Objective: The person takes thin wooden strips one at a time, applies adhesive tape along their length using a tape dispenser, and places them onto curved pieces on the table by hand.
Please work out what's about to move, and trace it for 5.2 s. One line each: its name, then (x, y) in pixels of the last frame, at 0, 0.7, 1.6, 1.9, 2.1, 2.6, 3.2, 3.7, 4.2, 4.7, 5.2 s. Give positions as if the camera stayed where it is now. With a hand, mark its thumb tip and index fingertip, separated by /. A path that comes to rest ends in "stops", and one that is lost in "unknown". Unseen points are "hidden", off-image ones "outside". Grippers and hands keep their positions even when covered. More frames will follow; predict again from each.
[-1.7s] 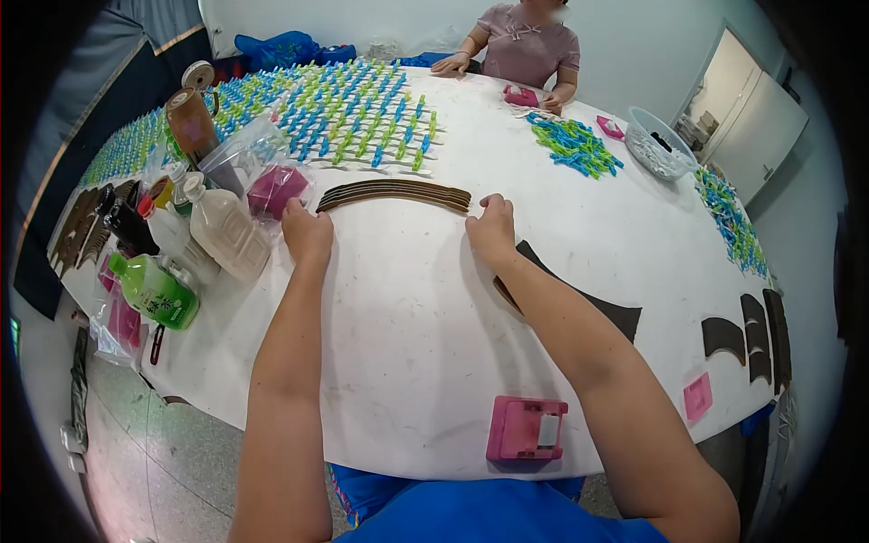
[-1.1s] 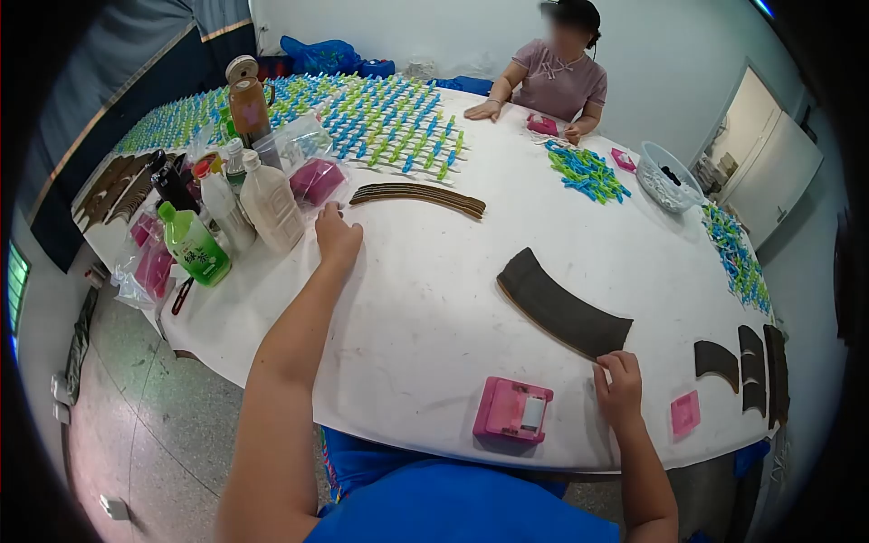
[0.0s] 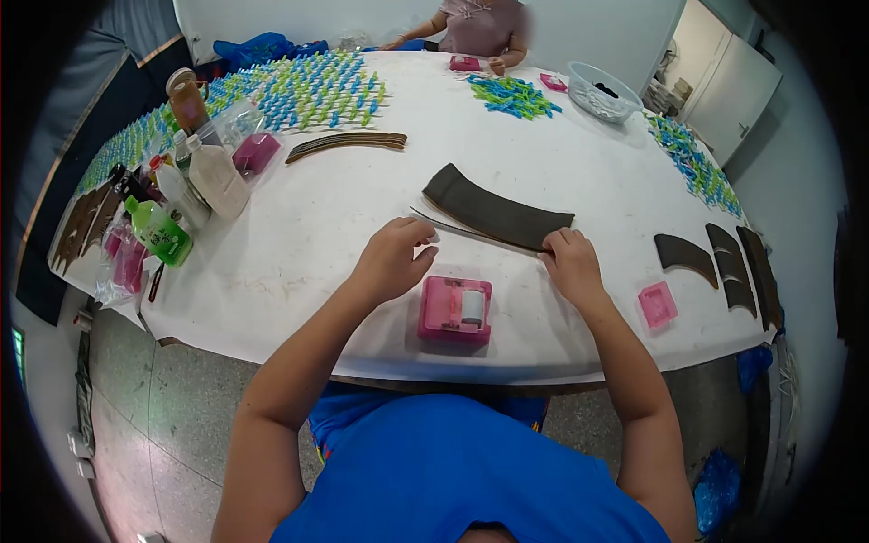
thin curved brown strip: (475, 236) (435, 236) (432, 200) (406, 217) (391, 268) (413, 292) (490, 302) (574, 274) (552, 251) (452, 199) (382, 159)
left hand: (432, 250)/(429, 241) (471, 245)/(473, 237) (463, 275)/(458, 280) (445, 280)/(448, 284) (429, 294)/(441, 291) (441, 306)/(452, 296) (450, 304)/(464, 298) (475, 303)/(490, 297) (464, 281)/(471, 265) (358, 244)/(363, 230) (289, 200)/(285, 186)
right hand: (545, 255)/(549, 249) (514, 258)/(522, 256) (476, 301)/(480, 294) (479, 301)/(474, 290) (493, 305)/(482, 297) (506, 307)/(494, 302) (605, 321)/(600, 316) (660, 266)/(655, 254) (651, 233)/(647, 228) (586, 254)/(568, 240) (470, 164)/(471, 159)

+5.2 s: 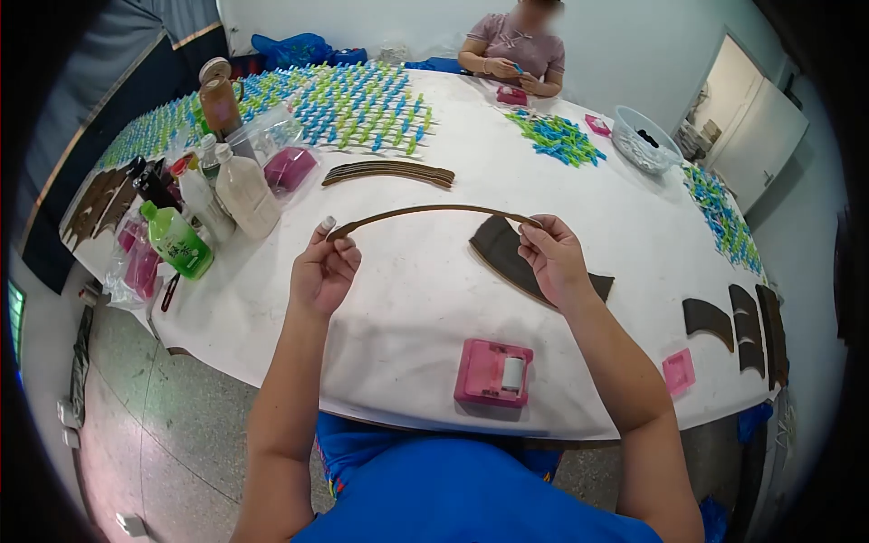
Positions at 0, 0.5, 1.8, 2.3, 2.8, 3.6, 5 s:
thin curved brown strip: (437, 206) (390, 187) (384, 178) stops
thin curved brown strip: hidden hidden hidden hidden (523, 292) (523, 292) (449, 280)
left hand: (330, 238)/(327, 221) (328, 202)/(319, 187) (324, 190)/(311, 181) (323, 191)/(309, 183) (324, 191)/(310, 181) (380, 247)/(373, 234) (504, 339)/(501, 338)
right hand: (530, 226)/(531, 220) (454, 194)/(459, 194) (445, 195)/(461, 182) (449, 194)/(464, 182) (525, 254)/(527, 247) (592, 322)/(594, 315) (546, 354)/(548, 346)

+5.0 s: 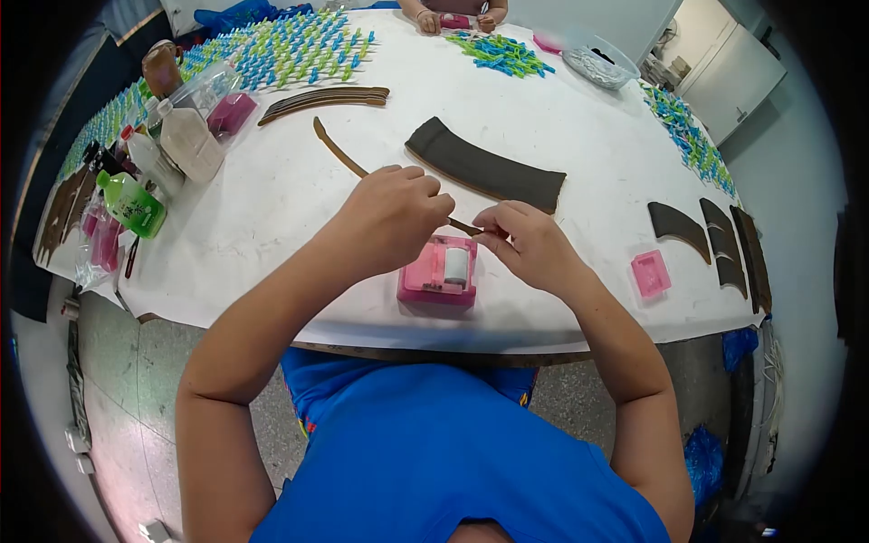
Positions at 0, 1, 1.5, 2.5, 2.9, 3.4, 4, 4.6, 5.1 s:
thin curved brown strip: (394, 193) (387, 163) (387, 252) (488, 264) (580, 212) (524, 222) (402, 138) (332, 115) (327, 114)
left hand: (433, 219)/(428, 218) (415, 234)/(418, 239) (417, 264)/(430, 256) (438, 265)/(452, 258) (470, 261)/(484, 249) (423, 220)/(435, 205) (285, 183)/(287, 173) (272, 137)/(267, 139) (266, 137)/(264, 137)
right hand: (484, 236)/(486, 227) (461, 260)/(456, 249) (490, 267)/(477, 261) (611, 279)/(605, 274) (675, 197)/(669, 189) (637, 222)/(633, 216) (506, 157)/(511, 144) (390, 111)/(394, 109) (383, 118)/(386, 115)

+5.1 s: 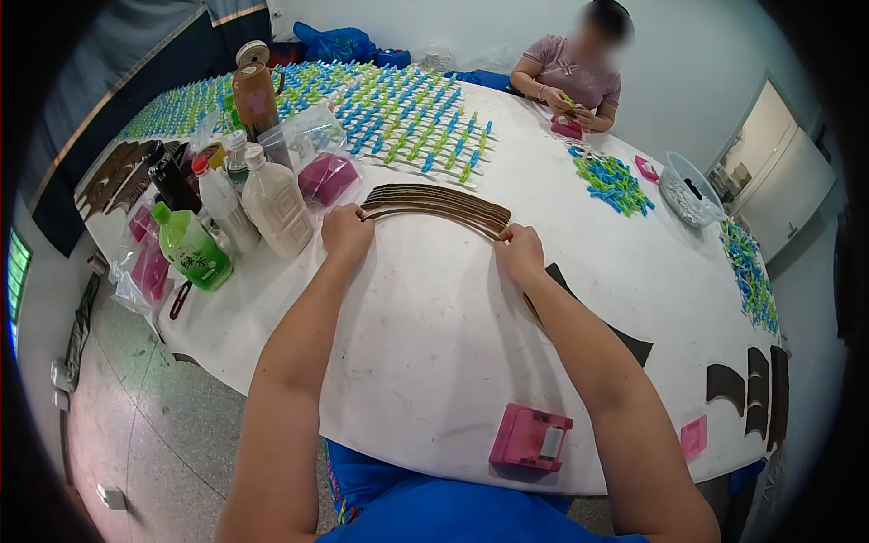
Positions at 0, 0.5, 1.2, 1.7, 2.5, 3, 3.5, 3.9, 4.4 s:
left hand: (366, 223)/(362, 220) (365, 215)/(340, 204) (365, 213)/(343, 206) (366, 213)/(343, 206) (382, 257)/(368, 241) (443, 312)/(438, 293) (497, 265)/(479, 238) (496, 263)/(478, 230) (496, 263)/(479, 228)
right hand: (499, 244)/(501, 239) (495, 243)/(499, 238) (496, 240)/(513, 232) (500, 239)/(518, 229) (619, 396)/(623, 389) (621, 389)/(625, 384) stops

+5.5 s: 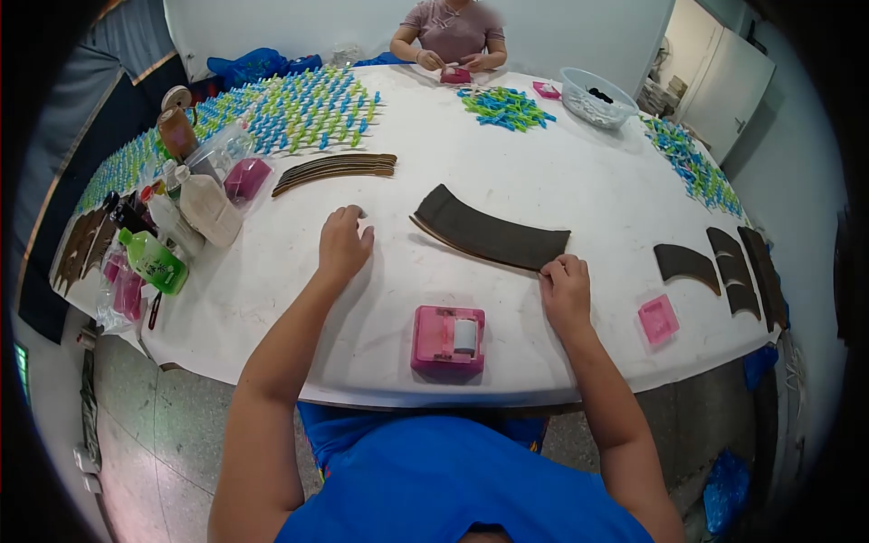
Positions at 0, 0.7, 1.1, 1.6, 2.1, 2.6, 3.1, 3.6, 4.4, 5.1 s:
thin curved brown strip: (475, 257) (472, 257) (464, 264) (429, 300) (387, 278) (416, 228) (401, 238) (396, 323) (471, 330) (572, 285)
left hand: (370, 231)/(362, 215) (389, 235)/(393, 246) (403, 243)/(405, 243) (412, 303)/(407, 282) (421, 307)/(422, 303) (445, 311)/(441, 316) (430, 310)/(431, 314) (425, 334)/(438, 328) (443, 340)/(452, 331) (477, 330)/(492, 315)
right hand: (546, 275)/(547, 273) (541, 286)/(548, 282) (528, 278)/(534, 278) (495, 294)/(501, 293) (479, 320)/(478, 313) (470, 331)/(471, 324) (469, 332)/(463, 321) (497, 334)/(483, 330) (591, 337)/(585, 333) (673, 257)/(666, 246)

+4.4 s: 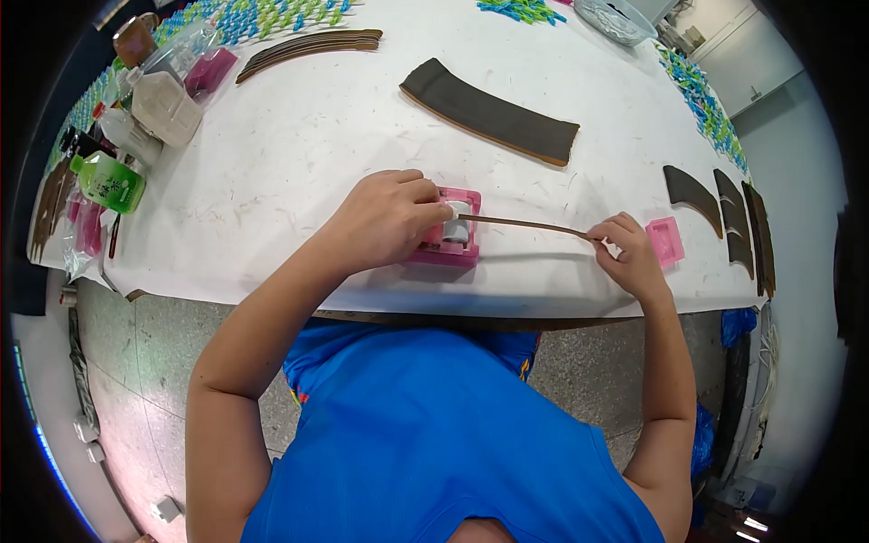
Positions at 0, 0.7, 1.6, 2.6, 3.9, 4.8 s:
thin curved brown strip: (464, 217) (598, 170) (406, 85) (306, 62) stops
left hand: (431, 226)/(441, 214) (472, 216)/(493, 198) (272, 154)/(274, 143) (245, 96)/(238, 98) (241, 86)/(219, 91) (241, 86)/(220, 91)
right hand: (600, 244)/(595, 237) (711, 171)/(707, 155) (558, 149)/(553, 120) (375, 65)/(384, 63) (370, 66)/(380, 64) (378, 55)/(393, 42)

